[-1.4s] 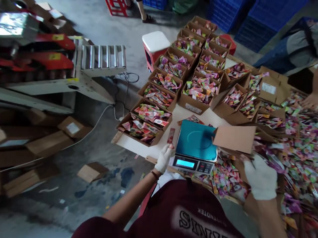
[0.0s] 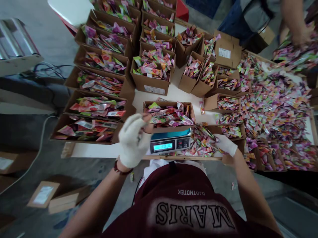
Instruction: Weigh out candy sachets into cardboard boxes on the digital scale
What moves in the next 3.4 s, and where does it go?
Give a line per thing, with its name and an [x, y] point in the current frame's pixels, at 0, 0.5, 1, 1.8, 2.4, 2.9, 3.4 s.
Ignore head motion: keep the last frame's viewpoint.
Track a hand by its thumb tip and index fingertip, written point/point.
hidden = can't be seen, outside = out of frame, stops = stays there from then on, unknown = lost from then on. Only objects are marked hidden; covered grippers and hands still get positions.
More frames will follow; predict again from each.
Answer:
left hand: [155, 127]/[156, 118] [181, 117]/[185, 116] [130, 119]/[133, 113] [166, 110]/[162, 114] [144, 121]/[144, 121] [169, 119]/[169, 118] [158, 130]/[164, 127]
right hand: [209, 144]/[209, 141] [207, 142]/[198, 132] [212, 141]/[209, 139] [191, 121]/[189, 112] [211, 144]/[209, 141] unknown

